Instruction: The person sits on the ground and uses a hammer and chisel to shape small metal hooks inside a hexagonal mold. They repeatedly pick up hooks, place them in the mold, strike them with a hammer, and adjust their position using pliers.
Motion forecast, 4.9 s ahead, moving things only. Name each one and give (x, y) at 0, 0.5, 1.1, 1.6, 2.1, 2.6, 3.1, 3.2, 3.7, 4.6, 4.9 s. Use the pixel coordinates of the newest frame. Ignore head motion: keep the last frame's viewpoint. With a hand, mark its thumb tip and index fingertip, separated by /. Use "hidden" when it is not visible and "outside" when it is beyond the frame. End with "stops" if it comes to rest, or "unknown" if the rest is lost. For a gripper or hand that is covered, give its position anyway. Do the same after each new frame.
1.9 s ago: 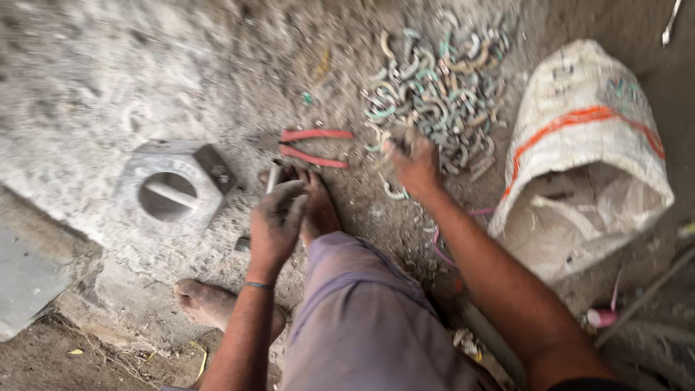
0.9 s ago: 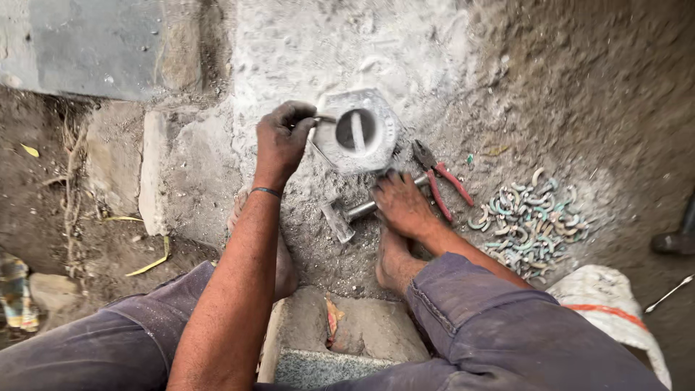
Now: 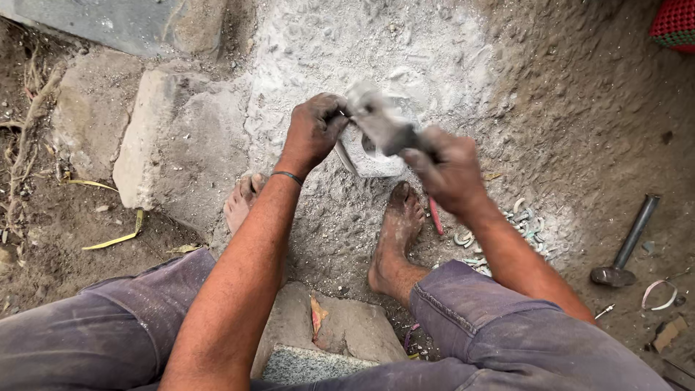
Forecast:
steel-handled hammer: (397, 134) (443, 109) (455, 133) (425, 132) (450, 126) (401, 138) (402, 135) (419, 126) (408, 144) (373, 200) (371, 198)
small curved metal hook: (347, 115) (358, 123) (352, 121) (358, 120) (359, 119) (357, 118) (358, 121) (361, 123) (356, 120) hidden hidden
left hand: (347, 120)/(349, 112) (348, 117)/(349, 114) (345, 119)/(343, 115) (348, 118)/(348, 115) (347, 118)/(349, 115) (350, 121)/(352, 115) (351, 123)/(353, 121) (351, 124)/(354, 121) (348, 122)/(352, 118) (369, 142)/(377, 140) (355, 153)/(372, 151)
right hand: (409, 148)/(418, 156) (438, 137)/(432, 143) (443, 151)/(428, 143) (422, 158)/(426, 163) (423, 146)/(424, 146) (405, 152)/(415, 169) (407, 151)/(417, 169) (417, 147)/(423, 163) (402, 160)/(415, 171) (374, 218)/(392, 221) (371, 219)/(389, 222)

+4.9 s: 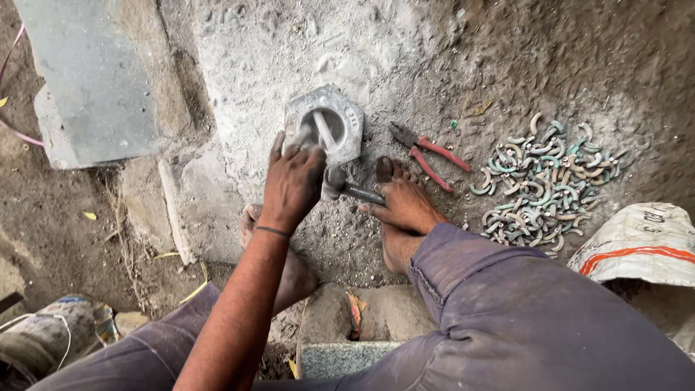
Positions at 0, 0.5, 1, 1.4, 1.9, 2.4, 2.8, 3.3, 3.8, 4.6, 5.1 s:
steel-handled hammer: (357, 191) (359, 195) (355, 194) (363, 190) (374, 192) (331, 116) (342, 131) (346, 133) (336, 135) (350, 125) (348, 127)
small curved metal hook: hidden hidden hidden (289, 122) (300, 124) (304, 123) (304, 125) (308, 128) (308, 127) stops
left hand: (312, 162)/(327, 153) (313, 163)/(321, 153) (285, 133)/(285, 122) (288, 128)/(288, 121) (293, 132)/(292, 127) (300, 128)/(298, 125) (299, 132)/(298, 126) (304, 131)/(304, 125) (304, 131)/(301, 127) (301, 130)/(299, 128) (298, 127)/(296, 125)
right hand: (363, 211)/(386, 206) (364, 212)/(385, 206) (364, 213)/(381, 209) (368, 212)/(389, 205) (380, 207)/(398, 204) (353, 133)/(362, 133) (353, 147)/(367, 147) (373, 148)/(386, 143) (358, 146)/(368, 142) (364, 139)/(385, 147) (361, 144)/(382, 151)

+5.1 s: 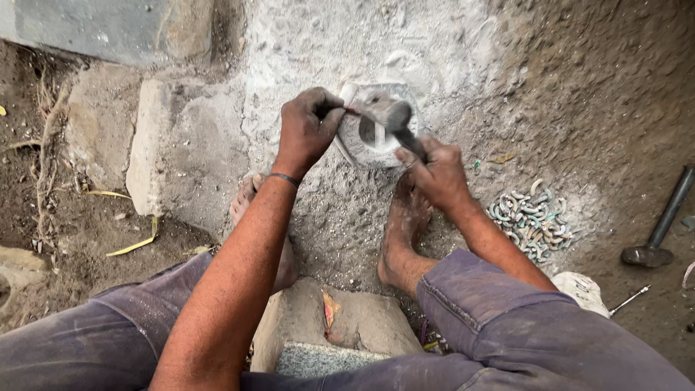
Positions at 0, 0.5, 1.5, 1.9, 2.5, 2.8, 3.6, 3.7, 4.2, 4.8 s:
steel-handled hammer: (401, 131) (400, 157) (372, 193) stops
small curved metal hook: (351, 110) (350, 114) (380, 122) (385, 140) (386, 139) (390, 129) (396, 133) (391, 140) (401, 134) (399, 135)
left hand: (340, 111)/(340, 109) (339, 114)/(339, 116) (376, 127)/(372, 87) (334, 95)/(331, 74) (324, 93)/(323, 77) (324, 94)/(322, 78) (324, 96)/(322, 82) (324, 97)/(323, 84) (324, 98)/(322, 84) (323, 102)/(321, 92)
right hand: (401, 152)/(412, 165) (403, 177)/(414, 181) (380, 134)/(387, 125) (387, 145)/(393, 142) (389, 147)/(400, 147) (398, 149)/(402, 144) (397, 147)/(405, 145) (397, 149)/(405, 148) stops

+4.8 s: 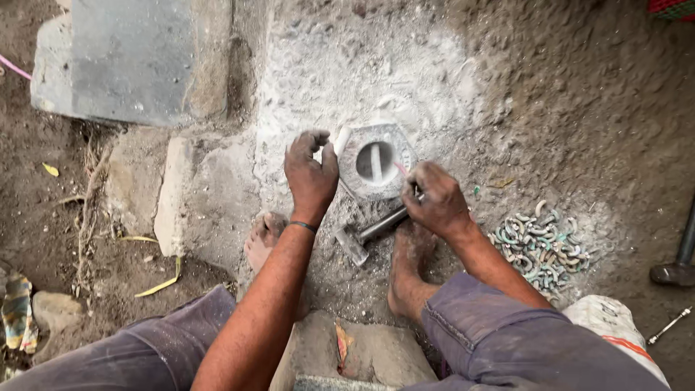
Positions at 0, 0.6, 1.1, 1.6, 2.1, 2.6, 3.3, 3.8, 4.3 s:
left hand: (327, 146)/(325, 138) (395, 175)/(398, 166) (388, 172)/(386, 162) (342, 137)/(340, 128) (346, 142)/(345, 134) (365, 156)/(362, 155) (397, 179)/(395, 167) (365, 151)/(365, 135) (353, 150)/(353, 138)

